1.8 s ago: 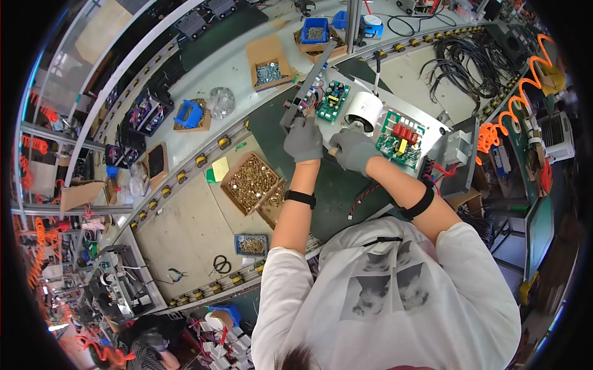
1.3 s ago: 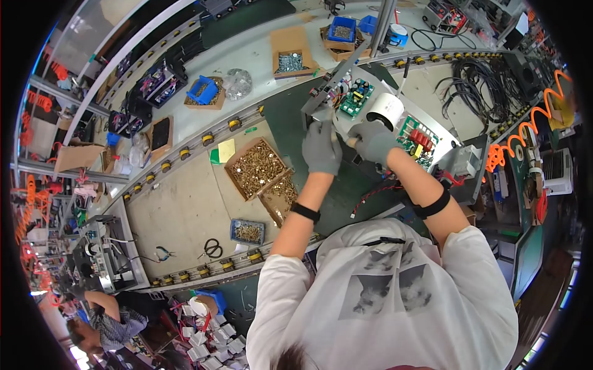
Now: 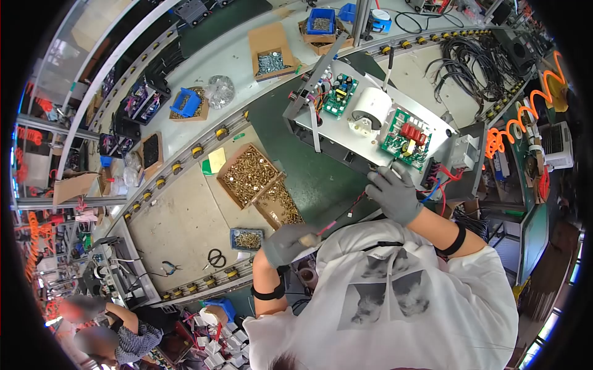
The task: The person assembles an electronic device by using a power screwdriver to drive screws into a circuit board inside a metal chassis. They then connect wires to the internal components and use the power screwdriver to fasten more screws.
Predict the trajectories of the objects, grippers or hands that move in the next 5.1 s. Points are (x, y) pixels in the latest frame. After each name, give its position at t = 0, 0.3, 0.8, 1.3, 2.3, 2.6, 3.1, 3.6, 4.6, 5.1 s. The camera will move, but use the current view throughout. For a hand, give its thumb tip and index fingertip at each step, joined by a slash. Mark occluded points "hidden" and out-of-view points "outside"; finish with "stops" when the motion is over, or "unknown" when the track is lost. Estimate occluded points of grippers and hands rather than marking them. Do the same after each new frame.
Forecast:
white-sleeved cable: (314, 128) (314, 128) (314, 128) (314, 128) (314, 128) (314, 128) (314, 128) (321, 139) (321, 119) (318, 123)
short red wire with white connector: (328, 228) (343, 223) (327, 194) (307, 190) (327, 94) (328, 95) (326, 98) hidden hidden hidden
left hand: (314, 238)/(317, 235) (326, 243)/(330, 237) (321, 206)/(315, 199) (303, 198)/(297, 192) (311, 177)/(314, 167) (309, 182)/(309, 173) (317, 162)/(310, 150) (333, 160)/(331, 150) (318, 123)/(306, 118) (319, 122)/(305, 112)
right hand: (378, 193)/(374, 188) (392, 180)/(383, 164) (361, 197)/(349, 190) (323, 190)/(312, 180) (338, 87)/(337, 87) (337, 85)/(334, 83) (333, 89)/(334, 86) (332, 151)/(338, 148) (333, 94)/(326, 91) (343, 107)/(335, 100)

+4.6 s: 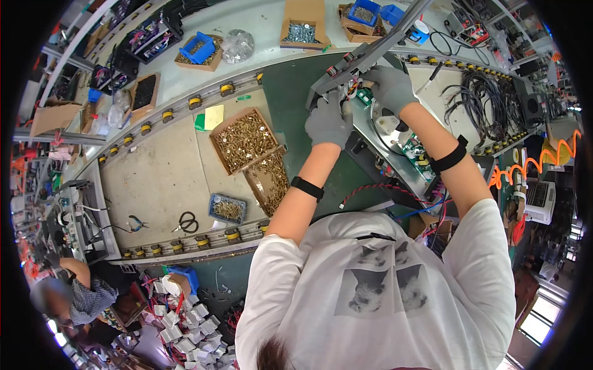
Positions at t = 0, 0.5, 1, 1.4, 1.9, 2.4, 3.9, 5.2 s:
open metal chassis with circuit boards: (391, 134) (391, 134) (391, 134) (391, 134) (391, 134) (391, 134) (407, 125) (405, 124)
thick red wire with pink sleeve: (438, 222) (438, 222) (438, 222) (438, 222) (438, 222) (434, 205) (452, 181) (452, 181)
blue wire: (417, 212) (417, 212) (417, 212) (417, 212) (417, 212) (421, 244) (456, 184) (456, 184)
white-sleeved cable: (352, 104) (347, 106) (357, 92) (374, 106) stops
left hand: (346, 106)/(335, 97) (347, 106)/(335, 91) (351, 107)/(333, 96) (361, 160)/(351, 160) (364, 205)/(361, 206) (419, 217)/(423, 207) (413, 169)/(421, 160) (276, 177)/(272, 174)
right hand: (370, 83)/(363, 79) (375, 99)/(369, 89) (385, 107)/(375, 89) (481, 188)/(479, 160) (467, 219)/(471, 208) (444, 225)/(451, 219) (492, 150)/(488, 125) (404, 241)/(404, 236)

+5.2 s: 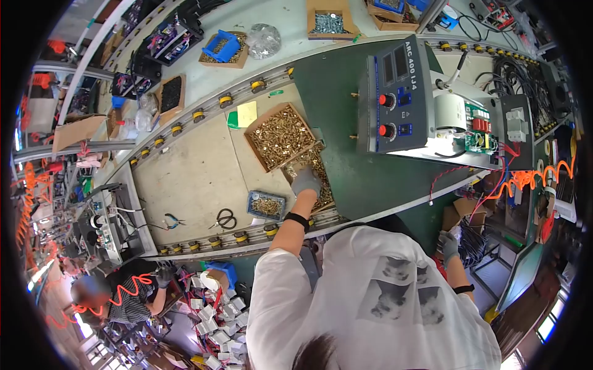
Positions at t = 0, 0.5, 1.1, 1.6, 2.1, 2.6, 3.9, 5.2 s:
red and silver pneumatic screwdriver: hidden hidden hidden hidden (472, 199) (467, 189) (434, 253) (435, 268)
orange coiled air hose: (521, 181) (521, 181) (521, 181) (521, 181) (521, 168) (512, 147) (502, 277) (509, 292)
handful of brass screws: hidden (280, 143) (268, 143) (267, 138) (344, 188) (382, 259) hidden (407, 247)
left hand: (314, 173)/(310, 170) (287, 151)/(282, 146) (272, 147)/(268, 138) (262, 144)/(263, 133) (336, 187)/(337, 167) (377, 257)/(378, 248) (439, 259)/(433, 257) (406, 242)/(410, 231)
right hand: (440, 237)/(440, 232) (440, 239)/(440, 234) (440, 231)/(439, 227) (446, 233)/(446, 228) (465, 204)/(473, 194) (471, 185)/(476, 185) (436, 280)/(431, 253) (436, 293)/(439, 277)

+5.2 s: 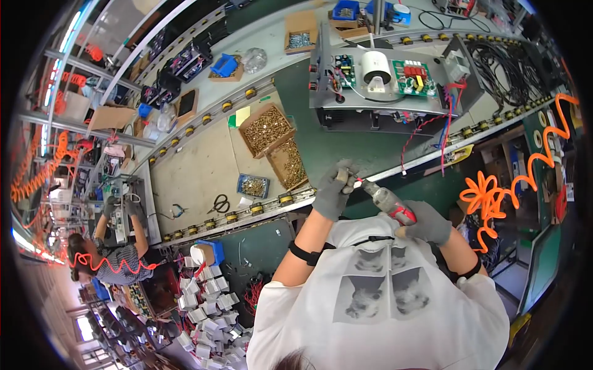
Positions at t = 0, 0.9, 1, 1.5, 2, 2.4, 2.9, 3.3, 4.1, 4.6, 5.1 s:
red and silver pneumatic screwdriver: (391, 204) (417, 207) (436, 206) (463, 213) (427, 195) (418, 191) (404, 182) (389, 130) (388, 132) (384, 130) (399, 161)
orange coiled air hose: (485, 194) (506, 217) (511, 230) (518, 248) (504, 218) (494, 211) (471, 197) (446, 156) (447, 148) (435, 138) (464, 175)
thick red wire with pink sleeve: (448, 131) (448, 131) (448, 131) (432, 130) (432, 120) (430, 122) (423, 120) (418, 100) stops
handful of brass screws: (349, 178) (383, 171) (408, 164) hidden hidden hidden hidden hidden hidden hidden (358, 143)
left hand: (343, 168)/(350, 163) (386, 166)/(393, 162) (412, 170)/(413, 164) (409, 165)/(412, 164) (398, 138)/(398, 131) (394, 139)/(398, 133) (381, 138)/(387, 125) (373, 92)/(371, 85) (386, 86)/(377, 50) (389, 84)/(375, 55) (362, 142)/(364, 134)
right hand: (398, 234)/(403, 219) (419, 236)/(422, 221) (432, 237)/(435, 222) (452, 238)/(455, 225) (422, 224)/(428, 214) (411, 218)/(419, 211) (395, 200)/(400, 200) (380, 144)/(385, 148) (383, 127)/(379, 139) (375, 120)/(375, 132) (392, 174)/(395, 173)

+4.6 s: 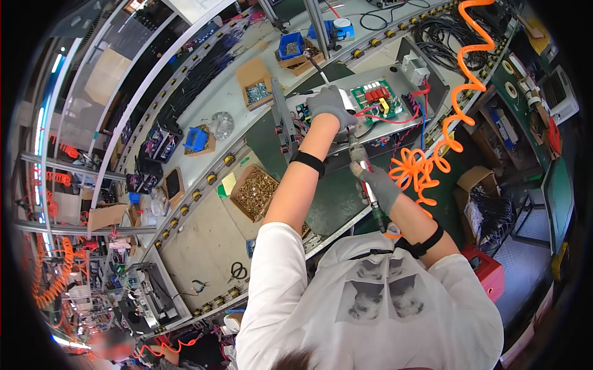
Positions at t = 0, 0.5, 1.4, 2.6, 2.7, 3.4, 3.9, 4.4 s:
open metal chassis with circuit boards: (357, 111) (357, 115) (357, 115) (357, 115) (357, 115) (355, 109) (340, 113) (344, 100)
red and silver pneumatic screwdriver: (364, 170) (388, 192) (394, 232) (480, 220) (481, 211) (460, 83) (436, 133) (437, 45)
orange coiled air hose: (414, 169) (453, 193) (472, 207) (520, 231) (522, 220) (505, 107) (478, 126) (482, 46)
blue wire: (423, 128) (423, 128) (423, 128) (411, 143) (405, 137) (357, 101) (312, 107) (336, 106)
handful of brass screws: hidden (344, 188) (355, 212) hidden hidden hidden hidden hidden
left hand: (355, 121)/(332, 94) (348, 185)/(347, 176) (349, 207)/(350, 194) (392, 178)/(385, 180) (373, 172)/(367, 171) (309, 111)/(300, 111) (277, 79)/(270, 71) (288, 66)/(272, 61)
right hand: (353, 166)/(357, 173) (385, 209)/(387, 204) (398, 256)/(402, 238) (480, 231)/(476, 225) (481, 222)/(477, 217) (464, 92)/(456, 93) (452, 150)/(433, 144) (450, 63)/(439, 59)

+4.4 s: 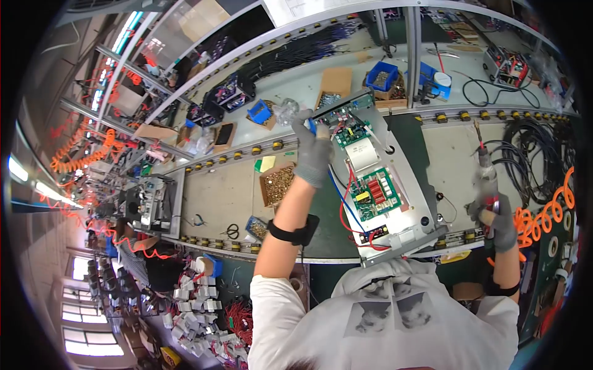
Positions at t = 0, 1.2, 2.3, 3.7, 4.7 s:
red and silver pneumatic screwdriver: (487, 188) (424, 162) (429, 167) (424, 167) (412, 143)
orange coiled air hose: (528, 224) (496, 143) hidden (504, 145) (482, 104)
blue wire: (338, 192) (358, 223) (369, 231) (395, 187) (373, 193)
left hand: (326, 130)/(319, 114) (361, 162)/(360, 161) (381, 169)/(380, 165) (383, 167)/(378, 167) (394, 183)/(378, 164)
right hand: (482, 217)/(478, 202) (437, 179)/(430, 168) (434, 182)/(436, 176) (436, 182)/(436, 173) (427, 153)/(417, 134)

